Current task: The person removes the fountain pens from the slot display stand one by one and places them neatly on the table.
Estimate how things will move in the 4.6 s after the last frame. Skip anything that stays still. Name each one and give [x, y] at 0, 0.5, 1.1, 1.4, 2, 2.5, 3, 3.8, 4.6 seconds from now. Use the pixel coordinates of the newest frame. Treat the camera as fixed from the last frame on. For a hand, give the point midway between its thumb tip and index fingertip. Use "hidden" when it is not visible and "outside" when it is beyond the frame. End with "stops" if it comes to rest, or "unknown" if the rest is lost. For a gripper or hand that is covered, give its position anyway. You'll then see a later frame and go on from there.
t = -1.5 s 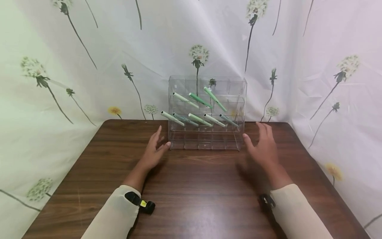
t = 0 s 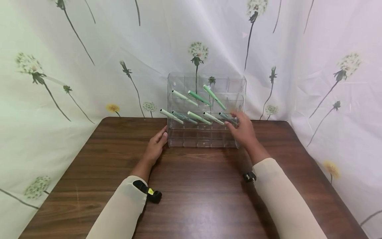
grey-green fountain pen: [228, 118] [228, 119] [227, 118] [227, 117] [229, 116] [232, 113] [233, 108] [229, 127] [236, 149]
right hand: [220, 118] [217, 118] [217, 117] [218, 117] [220, 116] [221, 112] [224, 106] [220, 119] [225, 134]

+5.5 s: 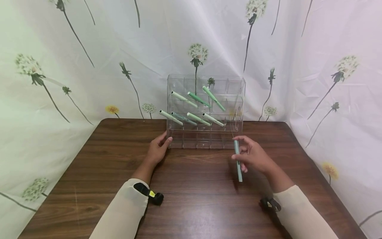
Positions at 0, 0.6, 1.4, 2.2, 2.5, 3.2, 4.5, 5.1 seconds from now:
grey-green fountain pen: [238, 161] [241, 168] [239, 172] stops
right hand: [224, 149] [228, 155] [227, 161] [225, 162] [225, 161] [229, 154] [214, 125] [205, 119]

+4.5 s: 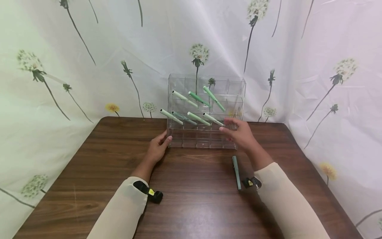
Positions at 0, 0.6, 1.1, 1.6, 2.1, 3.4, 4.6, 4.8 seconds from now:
pale mint-white fountain pen: [214, 119] [214, 119] [213, 119] [212, 118] [214, 115] [228, 111] [229, 141] [229, 145]
right hand: [214, 124] [206, 119] [202, 120] [200, 117] [204, 115] [220, 106] [222, 126] [222, 131]

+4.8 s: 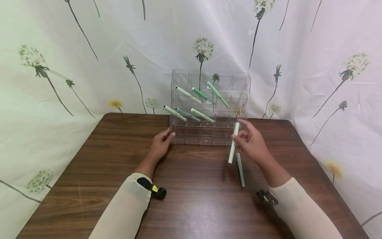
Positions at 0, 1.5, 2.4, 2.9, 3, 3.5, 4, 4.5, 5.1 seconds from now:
pale mint-white fountain pen: [233, 143] [235, 166] [235, 166] [235, 167] [235, 168] stops
right hand: [226, 128] [225, 154] [225, 155] [225, 155] [225, 156] [224, 158] [223, 159] [223, 159] [226, 152]

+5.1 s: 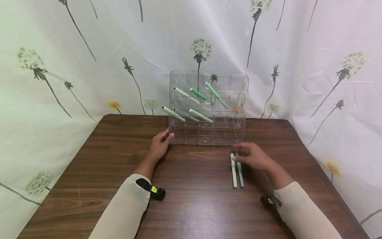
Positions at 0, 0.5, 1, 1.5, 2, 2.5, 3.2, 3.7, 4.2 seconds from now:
light green fountain pen: [201, 116] [201, 116] [201, 116] [201, 116] [201, 116] [201, 115] [200, 115] [201, 113] [204, 105]
right hand: [224, 152] [222, 145] [214, 135] [205, 117] [196, 113] [192, 115] [190, 115] [191, 113] [194, 104]

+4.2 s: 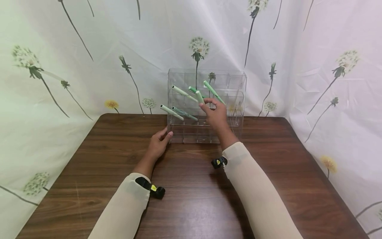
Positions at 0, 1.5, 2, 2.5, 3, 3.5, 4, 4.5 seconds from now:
light green fountain pen: [202, 104] [204, 122] [206, 134] [211, 143] [220, 153] [224, 159] [227, 163] [227, 165]
right hand: [193, 103] [196, 109] [198, 119] [203, 130] [210, 141] [214, 147] [218, 151] [218, 153]

